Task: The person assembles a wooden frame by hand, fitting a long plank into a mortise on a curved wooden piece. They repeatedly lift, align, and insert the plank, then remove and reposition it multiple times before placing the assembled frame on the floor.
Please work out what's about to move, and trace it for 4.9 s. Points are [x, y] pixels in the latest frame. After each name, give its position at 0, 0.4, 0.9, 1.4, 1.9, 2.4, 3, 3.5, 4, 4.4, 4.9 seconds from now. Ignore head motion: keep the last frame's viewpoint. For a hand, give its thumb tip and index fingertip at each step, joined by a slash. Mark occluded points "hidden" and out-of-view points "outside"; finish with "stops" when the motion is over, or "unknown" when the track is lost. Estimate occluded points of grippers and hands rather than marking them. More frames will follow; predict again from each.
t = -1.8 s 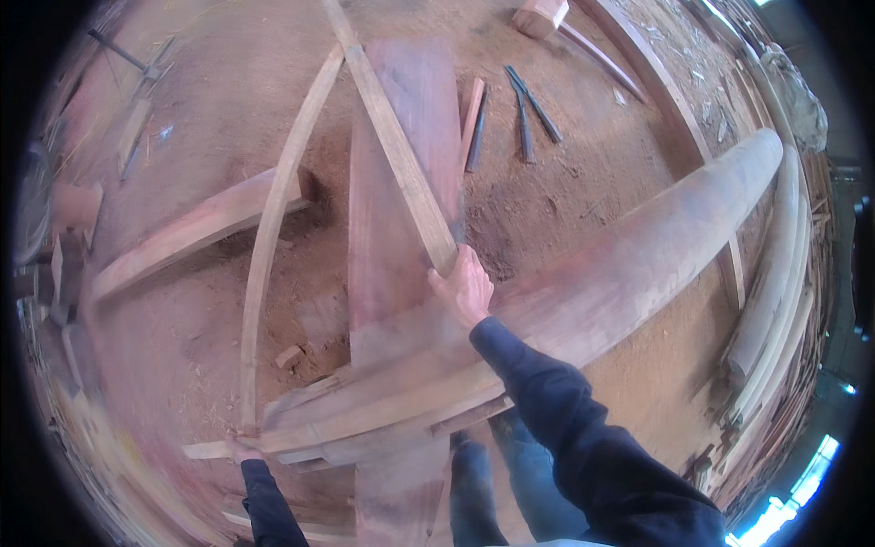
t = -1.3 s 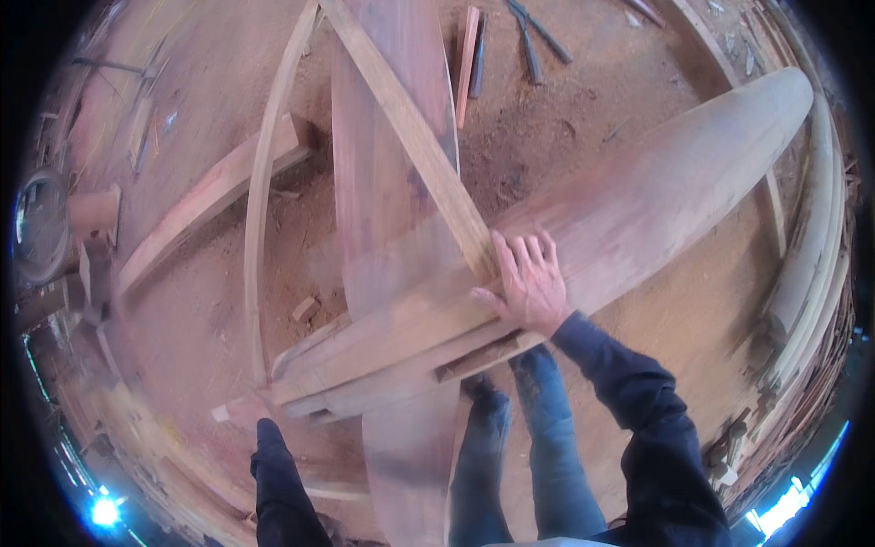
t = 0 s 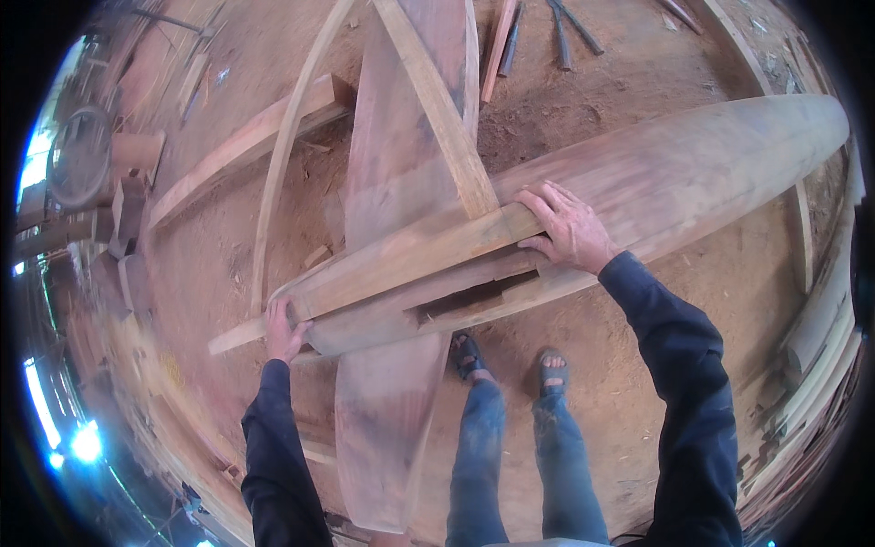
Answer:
triangular wooden frame template: [390, 263] [400, 262] [401, 263] [394, 269] [394, 268] [394, 265] [398, 266] [400, 266] [397, 266] [392, 263] [368, 282]
left hand: [307, 325]/[290, 300] [301, 323]/[284, 299] [300, 323]/[283, 299] [302, 328]/[285, 301] [304, 327]/[287, 301] [305, 325]/[288, 301] [307, 324]/[289, 302] [306, 325]/[288, 301] [307, 319]/[290, 296] [312, 316]/[293, 292] [285, 348]/[251, 321]
right hand: [524, 244]/[522, 195] [533, 238]/[515, 187] [538, 236]/[521, 185] [539, 242]/[522, 193] [545, 239]/[526, 193] [544, 235]/[528, 191] [544, 237]/[530, 192] [545, 236]/[528, 190] [551, 230]/[531, 184] [559, 224]/[536, 180] [559, 221]/[534, 182]

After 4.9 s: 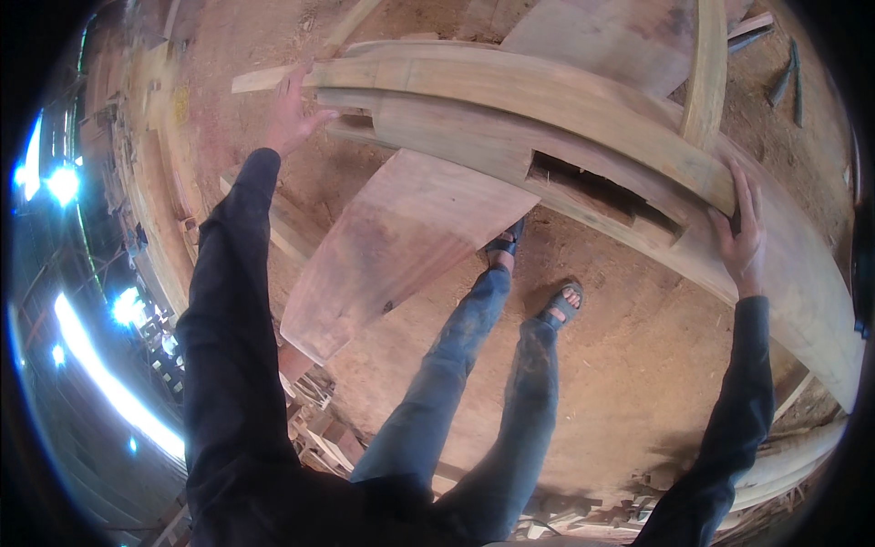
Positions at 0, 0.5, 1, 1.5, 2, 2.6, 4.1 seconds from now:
triangular wooden frame template: [513, 93] [564, 105] [569, 106] [562, 107] [531, 95] [507, 84] [530, 89]
left hand: [334, 108]/[313, 59] [379, 90]/[383, 49] [377, 89]/[380, 54] [380, 90]/[383, 54] [400, 99]/[393, 51] [484, 105]/[473, 59] [471, 106]/[465, 64]

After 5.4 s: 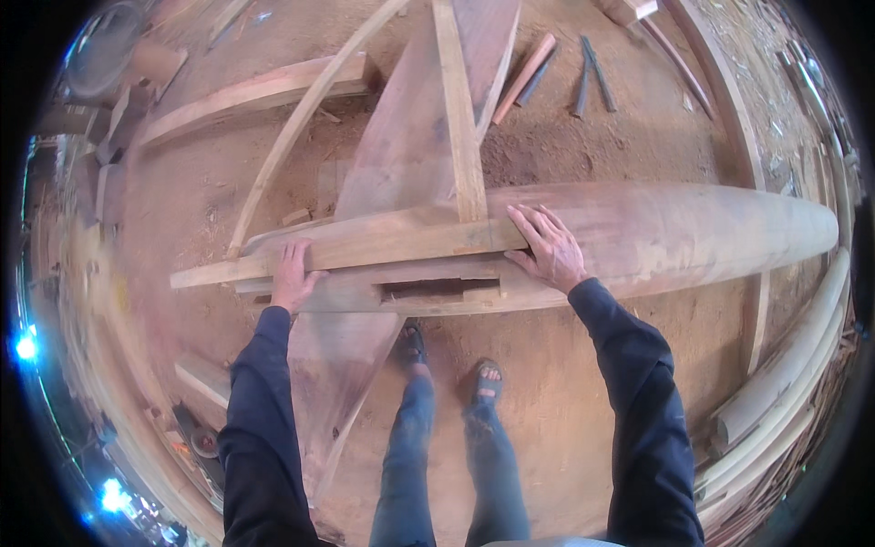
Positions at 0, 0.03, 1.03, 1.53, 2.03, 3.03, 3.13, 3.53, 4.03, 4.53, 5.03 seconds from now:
triangular wooden frame template: [383, 246] [383, 243] [372, 240] [358, 247] [362, 255] [334, 283] [336, 282] [335, 274] [336, 284] stops
left hand: [320, 271]/[307, 242] [321, 270]/[309, 241] [345, 260]/[324, 228] [441, 225]/[420, 205] [494, 240]/[460, 221] [482, 305]/[446, 267] [479, 307]/[443, 269] [482, 306]/[442, 269] [483, 312]/[444, 276] [484, 304]/[449, 273] [482, 300]/[452, 271]
right hand: [507, 250]/[511, 204] [509, 250]/[513, 203] [516, 239]/[515, 198] [521, 230]/[511, 203] [525, 245]/[520, 206] [555, 111]/[546, 111] [577, 87]/[570, 87] [594, 87]/[588, 87] [551, 34]/[544, 34] [551, 22]/[539, 18] outside

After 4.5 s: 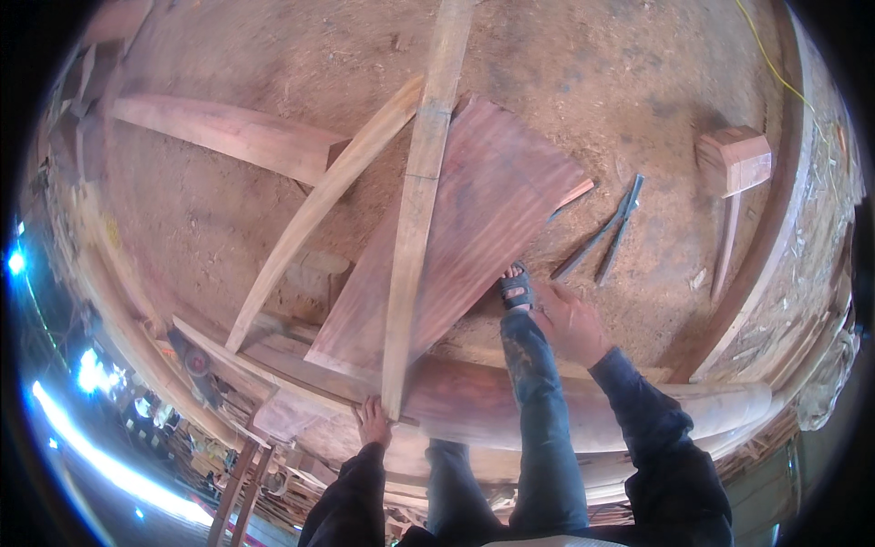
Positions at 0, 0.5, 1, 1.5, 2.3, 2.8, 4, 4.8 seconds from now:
small green marking pen: hidden hidden hidden hidden hidden hidden [481, 95] [467, 107]
left hand: [393, 422]/[378, 398] [393, 421]/[380, 397] [389, 418]/[385, 396] [390, 417]/[384, 397] [396, 406]/[385, 383] [403, 404]/[388, 381] [391, 427]/[377, 402] [392, 427]/[378, 402]
right hand: [536, 311]/[536, 280] [470, 170]/[468, 127] [608, 426]/[610, 389] [676, 420]/[688, 378] outside outside [469, 99]/[470, 94] [458, 113]/[461, 106]

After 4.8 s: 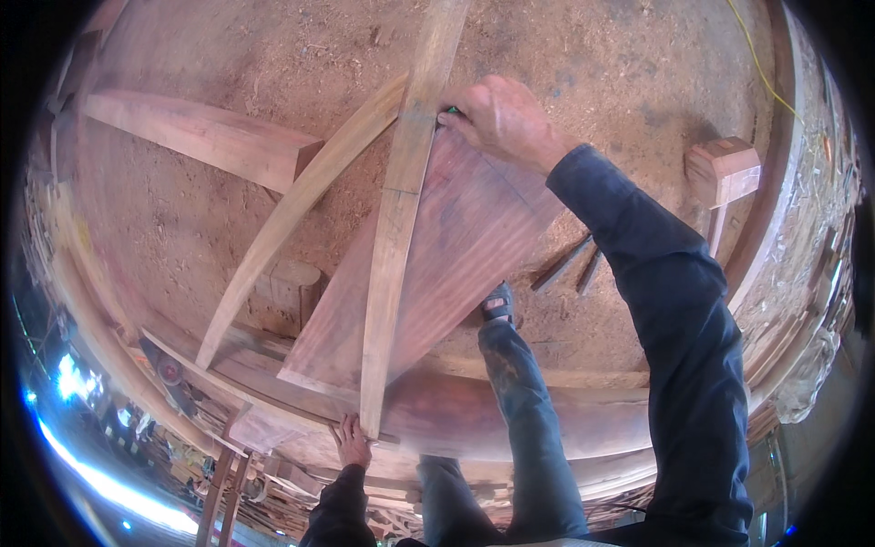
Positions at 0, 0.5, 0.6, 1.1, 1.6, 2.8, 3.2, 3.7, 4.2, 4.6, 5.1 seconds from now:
triangular wooden frame template: [280, 406] [281, 407] [280, 407] [283, 411] [299, 401] [317, 331] [303, 317] [300, 321] [317, 335] [317, 326] [308, 352]
small green marking pen: [453, 111] [446, 107] [443, 105] [512, 173] [452, 384] [253, 404] [256, 400] [257, 400] [269, 416] [329, 401] [346, 394]
left hand: [373, 441]/[357, 417] [372, 441]/[357, 417] [371, 441]/[357, 417] [372, 440]/[359, 418] [375, 429]/[367, 408] [397, 433]/[393, 415] [397, 445]/[395, 423] [388, 442]/[386, 426] [394, 437]/[391, 418] [396, 435]/[393, 419] [354, 448]/[347, 436]
right hand: [443, 118]/[445, 110] [442, 111]/[444, 104] [440, 111]/[441, 102] [501, 179]/[504, 169] [454, 387]/[446, 381] [254, 405]/[248, 398] [258, 398]/[247, 395] [259, 396]/[246, 395] [277, 422]/[267, 416] [333, 406]/[324, 389] [343, 399]/[342, 381]

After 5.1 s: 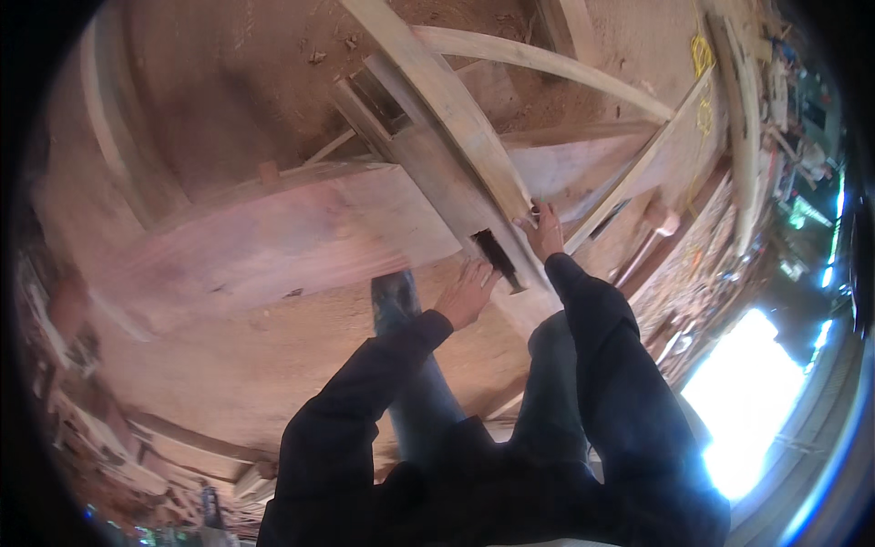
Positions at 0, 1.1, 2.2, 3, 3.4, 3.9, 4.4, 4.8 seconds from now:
triangular wooden frame template: [485, 157] [503, 196] [496, 223] [404, 454] [305, 510] [243, 530] [211, 519] [257, 522]
small green marking pen: [535, 213] [569, 247] hidden hidden hidden hidden hidden hidden
left hand: [484, 295]/[497, 270] [456, 148]/[477, 132] [505, 56]/[497, 41] [383, 252]/[367, 219] [278, 422]/[260, 394] [208, 456]/[187, 433] [208, 447]/[187, 416] [313, 488]/[307, 462]
right hand: [514, 220]/[532, 199] [552, 227]/[572, 237] [553, 252]/[557, 261] [490, 414]/[499, 418] [408, 475]/[417, 479] [342, 501]/[358, 499] [324, 511]/[338, 511] [358, 518]/[365, 518]

